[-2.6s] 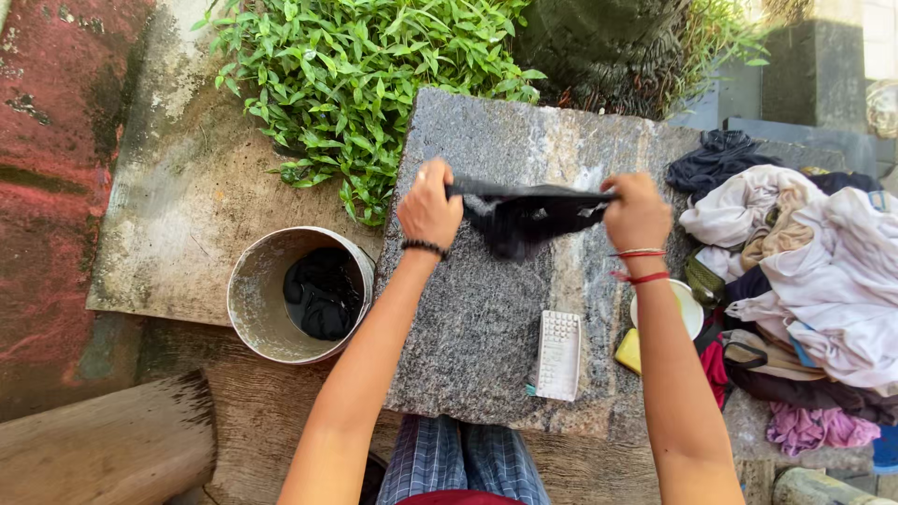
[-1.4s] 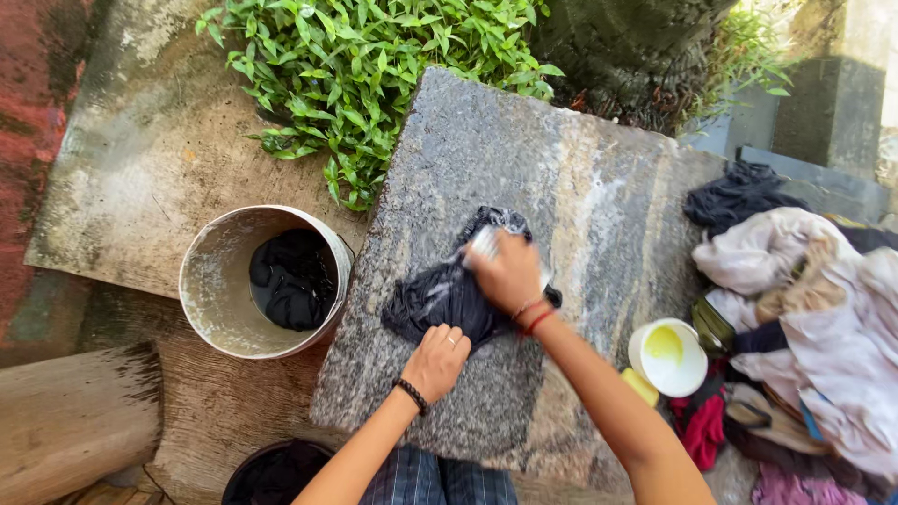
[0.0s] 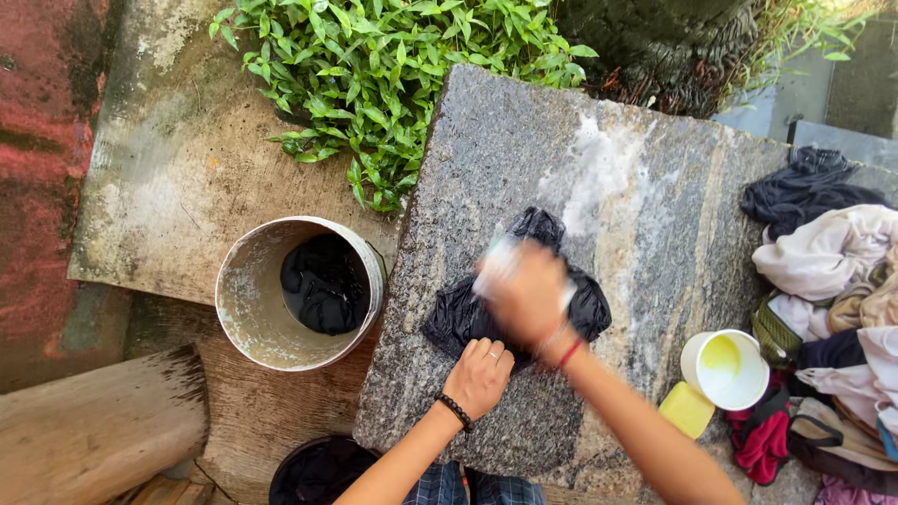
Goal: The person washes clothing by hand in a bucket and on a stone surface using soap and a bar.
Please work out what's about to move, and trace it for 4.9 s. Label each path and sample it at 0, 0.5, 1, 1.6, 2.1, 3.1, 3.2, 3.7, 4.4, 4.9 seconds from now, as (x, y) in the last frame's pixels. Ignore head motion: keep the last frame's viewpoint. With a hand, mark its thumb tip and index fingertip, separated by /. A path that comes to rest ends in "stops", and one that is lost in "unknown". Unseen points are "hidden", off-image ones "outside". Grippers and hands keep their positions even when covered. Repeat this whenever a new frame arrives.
black underwear: (502, 306) (516, 294) (502, 314) (525, 311) (526, 307) (509, 339) (513, 341) (542, 303) (547, 321) (513, 316)
white scrub brush: (516, 276) (533, 308) (556, 301) (619, 243) (623, 326) (640, 388) (640, 388) (640, 388) (655, 375) (566, 255)
left hand: (505, 366)/(503, 366) (507, 368)/(506, 366) (511, 374)/(506, 376) (510, 377)/(503, 383) (529, 402)/(534, 356) (486, 329)/(498, 326) (490, 322)/(495, 316) (480, 329)/(464, 324) (505, 348)/(507, 330) (496, 360)/(497, 351)
right hand: (490, 292)/(484, 266) (510, 304)/(507, 276) (529, 304)/(523, 278) (591, 227)/(605, 204) (594, 305)/(619, 284) (526, 378)/(528, 361) (562, 359)/(555, 349) (616, 357)/(602, 353) (629, 376)/(660, 346) (540, 256)/(536, 231)

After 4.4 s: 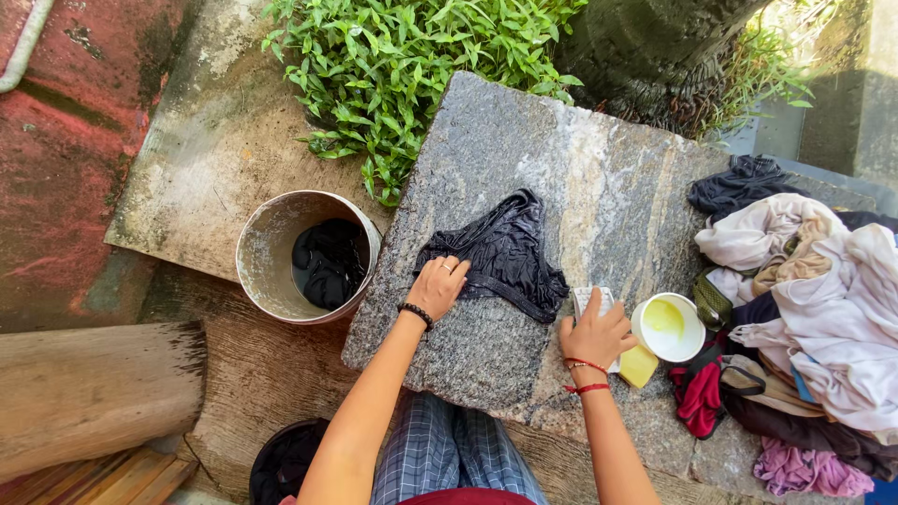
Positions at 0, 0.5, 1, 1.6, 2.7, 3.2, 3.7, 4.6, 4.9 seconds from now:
black underwear: (501, 258) (471, 246) (484, 232) (466, 241) (516, 242) (489, 249) (401, 227) (352, 262) (363, 269)
white scrub brush: (596, 323) (523, 209) (556, 186) (513, 210) (580, 283) stops
left hand: (464, 280)/(466, 263) (452, 283)/(454, 274) (449, 279)/(452, 269) (450, 279)/(454, 268) (505, 249)/(500, 247) (504, 212)/(490, 224) (387, 196)/(388, 216) (338, 254)/(339, 256) (354, 262)/(349, 258)
right hand: (571, 318)/(598, 289) (501, 206)/(499, 183) (530, 175)/(535, 154) (491, 212)/(485, 195) (544, 250)/(555, 234) (473, 258)/(480, 238) (392, 246)/(399, 208) (355, 264)/(354, 254) (359, 282)/(364, 269)

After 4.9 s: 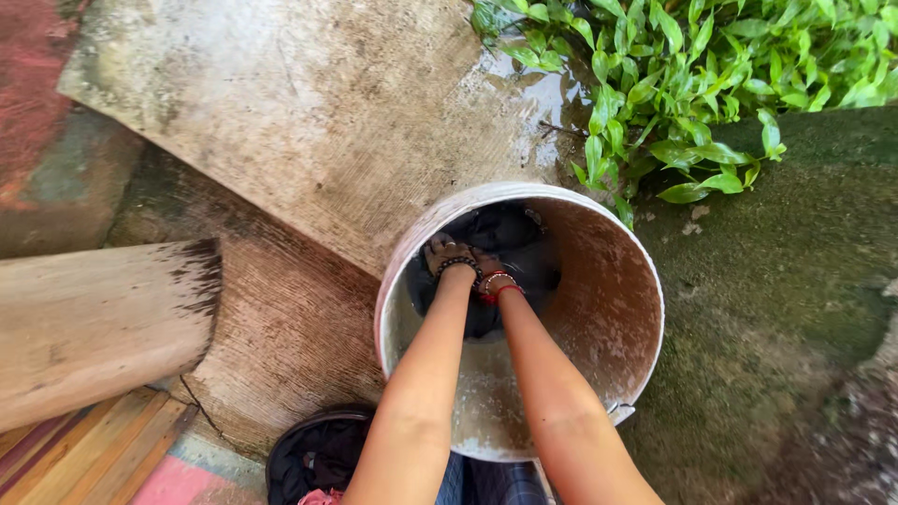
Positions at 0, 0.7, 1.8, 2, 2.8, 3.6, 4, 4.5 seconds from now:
black underwear: (471, 255) (475, 241) outside outside outside outside outside outside
left hand: (467, 249)/(455, 234) (474, 232)/(461, 214) outside outside outside outside outside outside
right hand: (459, 269)/(466, 248) (454, 265)/(461, 258) outside outside outside outside outside outside

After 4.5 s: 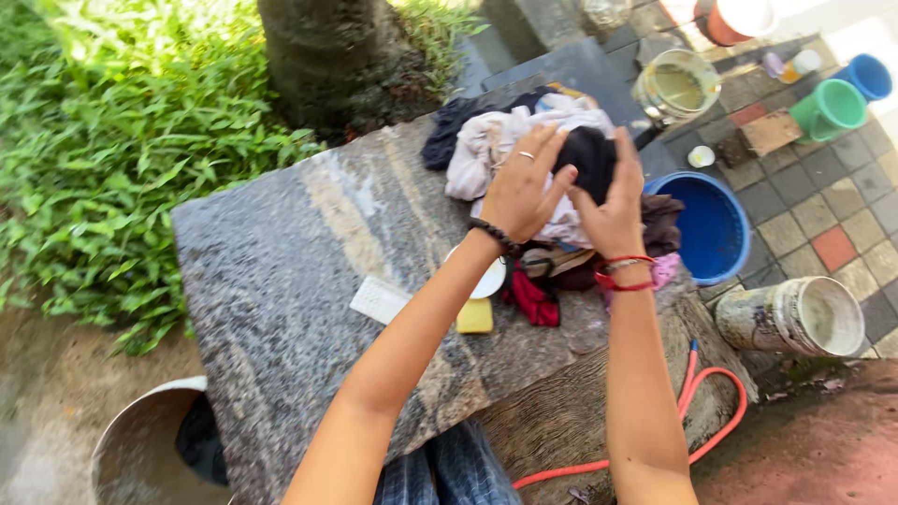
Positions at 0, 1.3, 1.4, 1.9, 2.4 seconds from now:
left hand: (568, 173)/(563, 134) (148, 408)/(137, 401) (149, 443)/(142, 437) (228, 457)/(223, 456) (196, 468)/(194, 472)
right hand: (574, 185)/(618, 135) (140, 426)/(115, 421) (153, 447)/(132, 442) (283, 394)/(280, 387) (322, 399)/(301, 365)

